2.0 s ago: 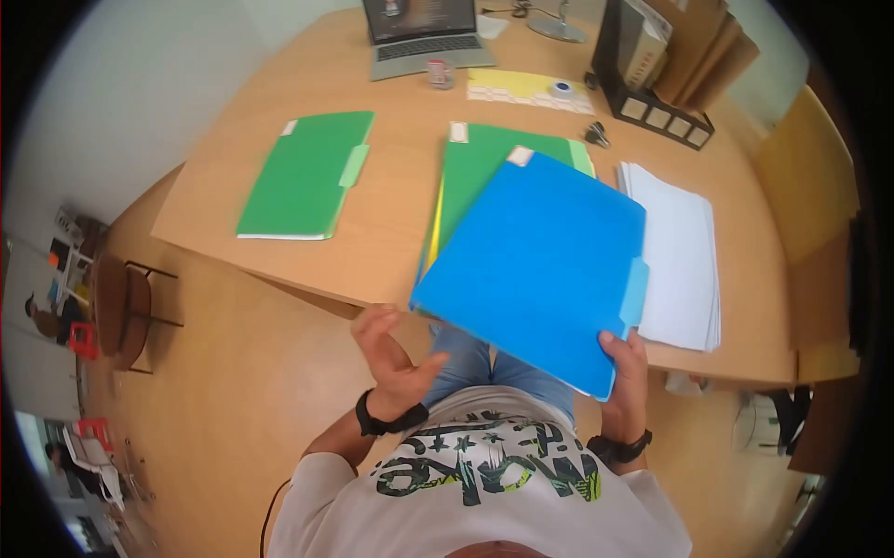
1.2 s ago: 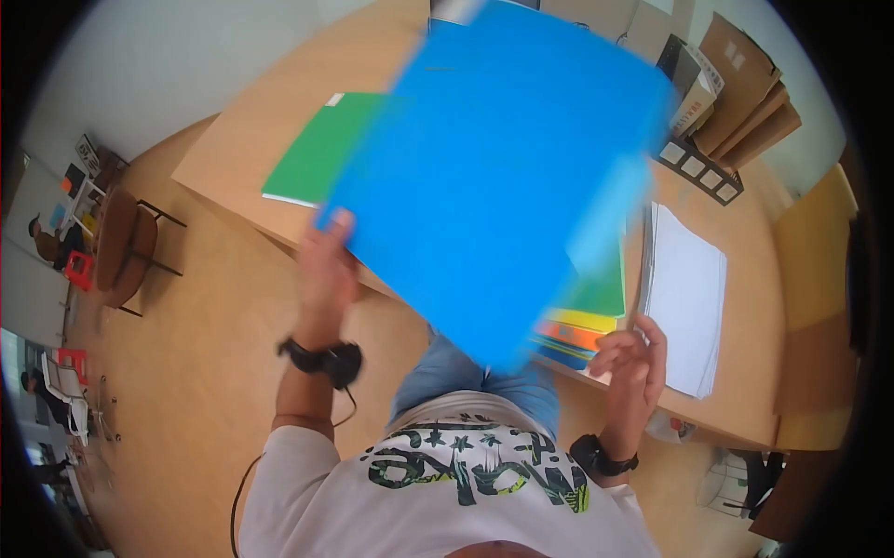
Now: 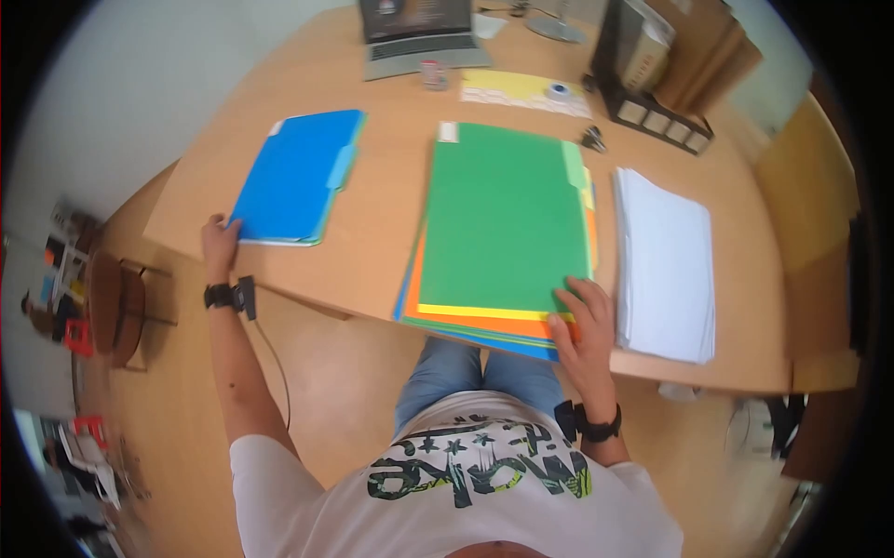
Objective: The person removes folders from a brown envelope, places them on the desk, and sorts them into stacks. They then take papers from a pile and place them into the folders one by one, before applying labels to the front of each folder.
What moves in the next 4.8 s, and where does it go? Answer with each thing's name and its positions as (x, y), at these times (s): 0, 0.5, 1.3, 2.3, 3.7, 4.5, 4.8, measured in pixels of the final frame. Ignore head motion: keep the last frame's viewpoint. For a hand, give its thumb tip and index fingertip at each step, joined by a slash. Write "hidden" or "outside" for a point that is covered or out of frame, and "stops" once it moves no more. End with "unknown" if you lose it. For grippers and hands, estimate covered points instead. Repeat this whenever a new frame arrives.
green folder: (506, 220) (506, 220) (518, 236) (402, 204) (416, 203) (407, 212) (407, 214)
white paper sheet: (666, 268) (666, 268) (677, 272) (517, 220) (516, 235) stops
black binder clip: (592, 138) (592, 138) (592, 138) (592, 138) (594, 136) (502, 119) (491, 126)
left hand: (237, 221)/(222, 217) (506, 333)/(511, 284) (517, 319)/(524, 295) (358, 273)/(369, 244) (422, 287)/(423, 264) (412, 292)/(403, 261) (404, 291)/(393, 262)
right hand: (554, 317)/(563, 293) (562, 322)/(569, 305) (644, 349)/(653, 322) (478, 310)/(471, 270) (595, 151)/(608, 140) (509, 119)/(507, 121) (498, 125)/(496, 130)

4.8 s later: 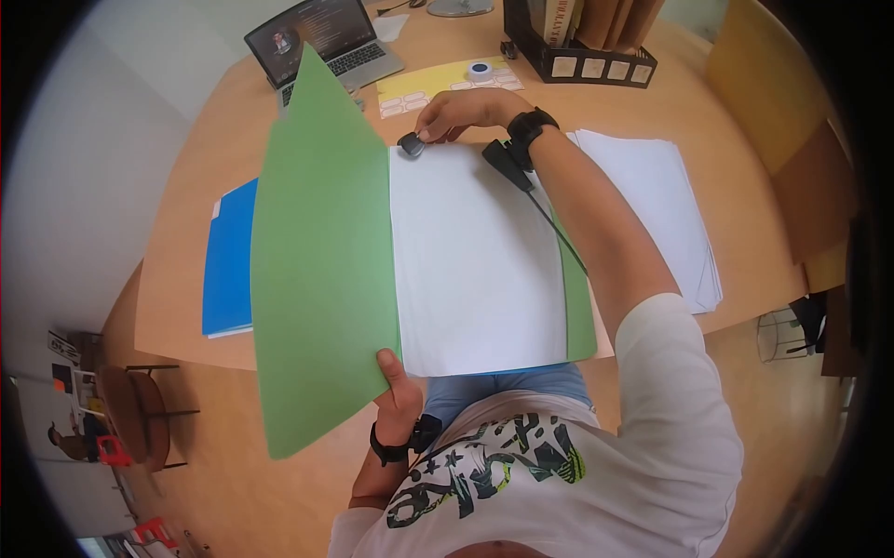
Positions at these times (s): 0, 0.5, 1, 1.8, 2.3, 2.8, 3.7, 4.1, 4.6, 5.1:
green folder: (360, 262) (382, 255) (474, 245) (471, 251) (471, 251) (471, 251) (483, 283) (460, 301) (224, 250) (247, 256)
black binder clip: (411, 144) (515, 108) (520, 108) hidden hidden (522, 112) stops
left hand: (377, 352)/(359, 323) (399, 344)/(385, 310) (425, 346)/(437, 305) (457, 353)/(443, 316) (460, 353)/(443, 316) (462, 358)/(446, 321) (424, 408)/(431, 399) (421, 407)/(427, 380) (195, 322)/(190, 311) (207, 318)/(192, 326)
right hand: (420, 138)/(422, 142) (523, 112)/(523, 107) (528, 116)/(526, 110) (476, 103)/(470, 100) (438, 112)/(436, 111) (411, 183)/(387, 169) (431, 207)/(439, 170) (442, 191)/(452, 171) (523, 321)/(506, 281) (526, 350)/(519, 304)

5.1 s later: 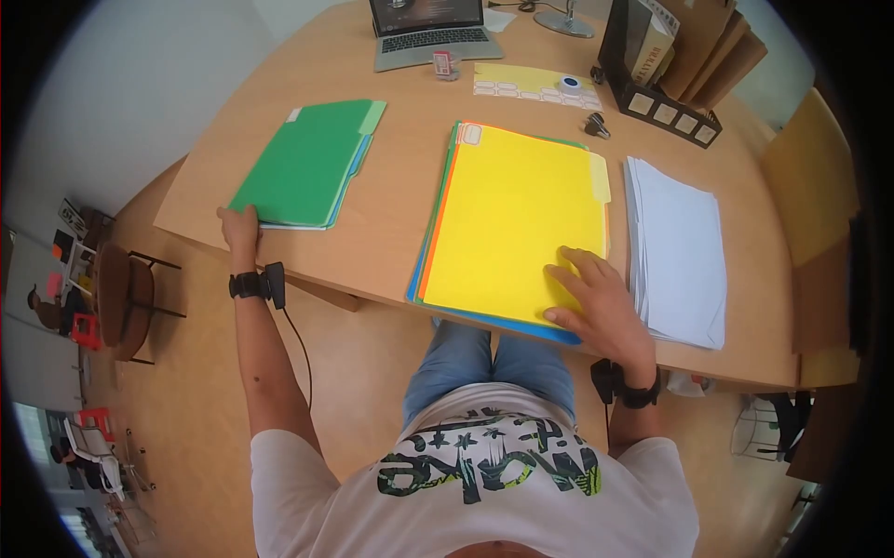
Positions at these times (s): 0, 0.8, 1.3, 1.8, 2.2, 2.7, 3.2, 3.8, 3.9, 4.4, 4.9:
yellow folder: (517, 223) (549, 225) (535, 220) (493, 213) (419, 172) (416, 183) (447, 202) (529, 226) stops
white paper sheet: (677, 251) (677, 251) (678, 259) (707, 222) (526, 214) (528, 225) (532, 227) (538, 326) stops
left hand: (247, 207)/(227, 211) (525, 318)/(523, 275) (500, 283)/(504, 270) (432, 270)/(444, 253) (387, 261)/(404, 236) (383, 260)/(396, 235) (438, 279)/(439, 253) (485, 311)/(504, 273) (487, 311)/(505, 269) (492, 316)/(517, 259) (493, 318)/(515, 258)
right hand: (552, 314)/(557, 271) (657, 333)/(676, 301) (670, 330)/(674, 313) (712, 306)/(724, 281) (492, 311)/(479, 280) (473, 314)/(469, 278) (472, 318)/(474, 274) (620, 372)/(608, 337) (626, 285)/(615, 265) (541, 114)/(528, 96) (542, 113)/(539, 109)

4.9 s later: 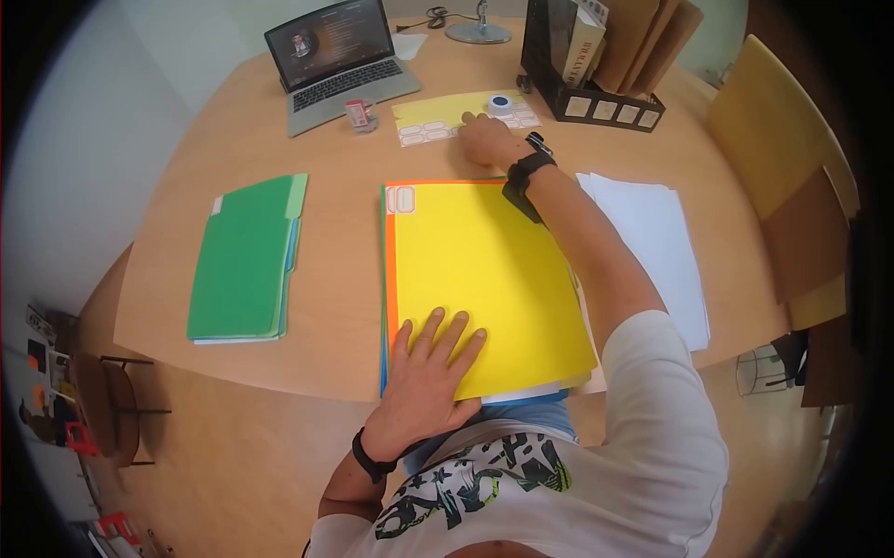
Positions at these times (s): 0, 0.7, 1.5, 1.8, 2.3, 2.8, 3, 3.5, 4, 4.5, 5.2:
yellow folder: (486, 286) (486, 286) (484, 289) (487, 307) (496, 339) (488, 331) (487, 330) (476, 312) (478, 294) (437, 258) (350, 298)
black binder clip: (538, 142) (538, 142) (538, 142) (538, 142) (538, 142) (538, 142) (538, 142) (538, 142) (533, 145) (526, 124) (434, 178)
left hand: (473, 399)/(482, 335) (472, 397)/(480, 335) (462, 403)/(473, 364) (431, 439)/(419, 429) (459, 431)/(465, 416) (442, 424)/(445, 405) (459, 426)/(459, 406) (471, 489)/(463, 472) (452, 405)/(444, 376) (405, 383)/(396, 358) (363, 414)/(334, 380)
right hand: (474, 144)/(469, 140) (447, 195)/(412, 193) (447, 207)/(440, 187) (453, 217)/(456, 194) (461, 243)/(457, 216) (487, 216)/(486, 218) (485, 210)/(484, 212) (506, 205)/(505, 199) (535, 157)/(544, 138) (525, 133)/(534, 131) (445, 174)/(445, 174)

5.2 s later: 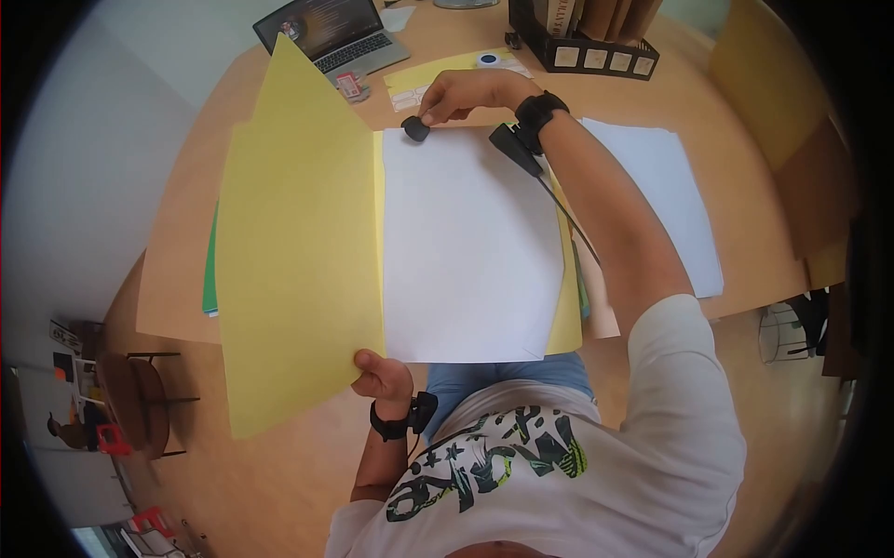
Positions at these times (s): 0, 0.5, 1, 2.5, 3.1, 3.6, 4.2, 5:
yellow folder: (342, 244) (342, 234) (437, 232) (429, 229) (381, 239) (229, 239) (226, 231) (226, 231)
orange folder: (438, 147) (438, 147) (438, 147) (438, 147) (438, 147) (438, 147) (438, 147) (496, 230)
white paper sheet: (666, 202) (666, 202) (666, 202) (666, 202) (666, 202) (666, 202) (666, 202) (644, 207)
black binder clip: (415, 128) (417, 104) (463, 99) hidden hidden (481, 103) stops
left hand: (357, 356)/(330, 325) (366, 329)/(346, 304) (405, 332)/(409, 302) (376, 336)/(304, 315) (325, 338)/(322, 314) (202, 294)/(198, 287) (456, 321)/(442, 272) (430, 304)/(435, 275)
right hand: (426, 124)/(429, 126) (426, 105)/(431, 106) (472, 102)/(477, 91) (370, 112)/(377, 110) (349, 98)/(357, 86) (466, 266)/(454, 244) (608, 311)/(613, 291) (647, 283)/(649, 259)

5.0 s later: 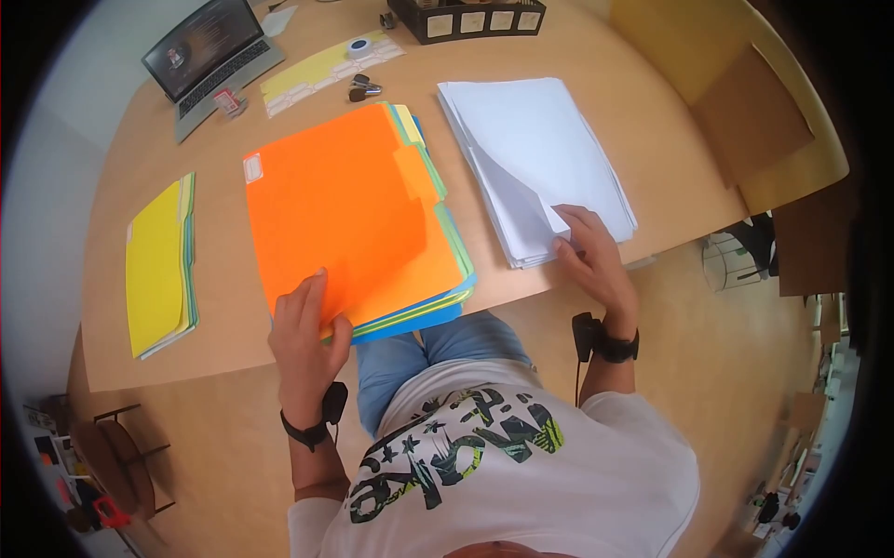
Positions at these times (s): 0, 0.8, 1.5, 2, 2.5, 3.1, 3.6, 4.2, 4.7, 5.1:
orange folder: (349, 220) (182, 273) (193, 274) (203, 249) (200, 247) (207, 251) (207, 246) (210, 242) (226, 246) (208, 242)
white paper sheet: (538, 160) (341, 215) (335, 227) stops
black binder clip: (363, 88) (363, 88) (363, 88) (361, 85) (309, 72) (275, 123) (287, 126) (347, 91) (371, 93) hidden
left hand: (327, 305)/(323, 276) (226, 343)/(229, 317) (261, 318)/(274, 317) (264, 323)/(256, 306) (266, 324)/(260, 303) (267, 326)/(261, 306) (266, 323)/(259, 304) (271, 315)/(278, 301) (274, 316)/(273, 298) (272, 316)/(285, 314)
right hand: (556, 238)/(556, 213) (337, 322)/(310, 295) (367, 331)/(329, 278) (366, 97)/(375, 74) (318, 78)/(327, 80) (282, 121)/(287, 124) (293, 125)/(293, 123) (351, 95)/(352, 82) (351, 73)/(337, 72) (332, 90)/(334, 87)

